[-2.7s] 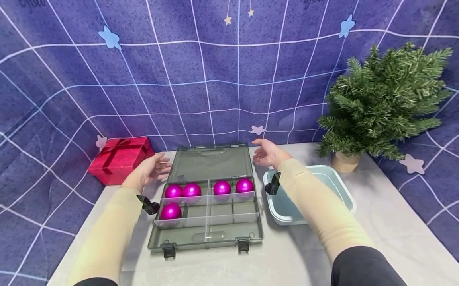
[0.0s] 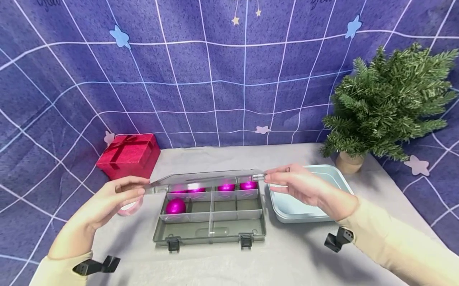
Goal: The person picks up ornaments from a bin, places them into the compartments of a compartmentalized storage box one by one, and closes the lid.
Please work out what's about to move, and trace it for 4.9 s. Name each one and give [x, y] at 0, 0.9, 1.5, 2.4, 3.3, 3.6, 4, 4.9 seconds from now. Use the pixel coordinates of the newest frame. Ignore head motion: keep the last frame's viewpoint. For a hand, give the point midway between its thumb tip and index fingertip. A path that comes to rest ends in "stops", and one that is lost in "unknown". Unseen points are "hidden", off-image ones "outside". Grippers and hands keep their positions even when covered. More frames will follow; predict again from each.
left hand: [141, 188] [143, 217] [157, 215] [232, 233] stops
right hand: [261, 178] [257, 218] [257, 218] [259, 216] [263, 223] [267, 239] [254, 248] [248, 250]

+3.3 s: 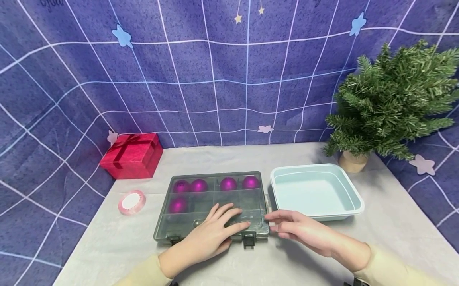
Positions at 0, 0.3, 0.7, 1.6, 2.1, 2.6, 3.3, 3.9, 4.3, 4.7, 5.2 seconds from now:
left hand: [235, 231] [236, 231] [236, 231] [236, 232] [236, 232] [236, 232] [236, 231] [236, 233] [221, 226] [178, 218] [160, 216]
right hand: [265, 222] [270, 239] [257, 247] [251, 249] [253, 243] [247, 225] stops

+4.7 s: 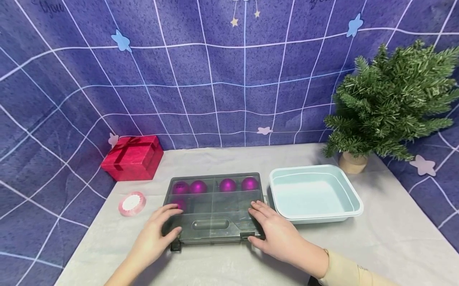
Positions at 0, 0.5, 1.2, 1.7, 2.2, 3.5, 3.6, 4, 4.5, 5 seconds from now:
left hand: [177, 219] [159, 217] stops

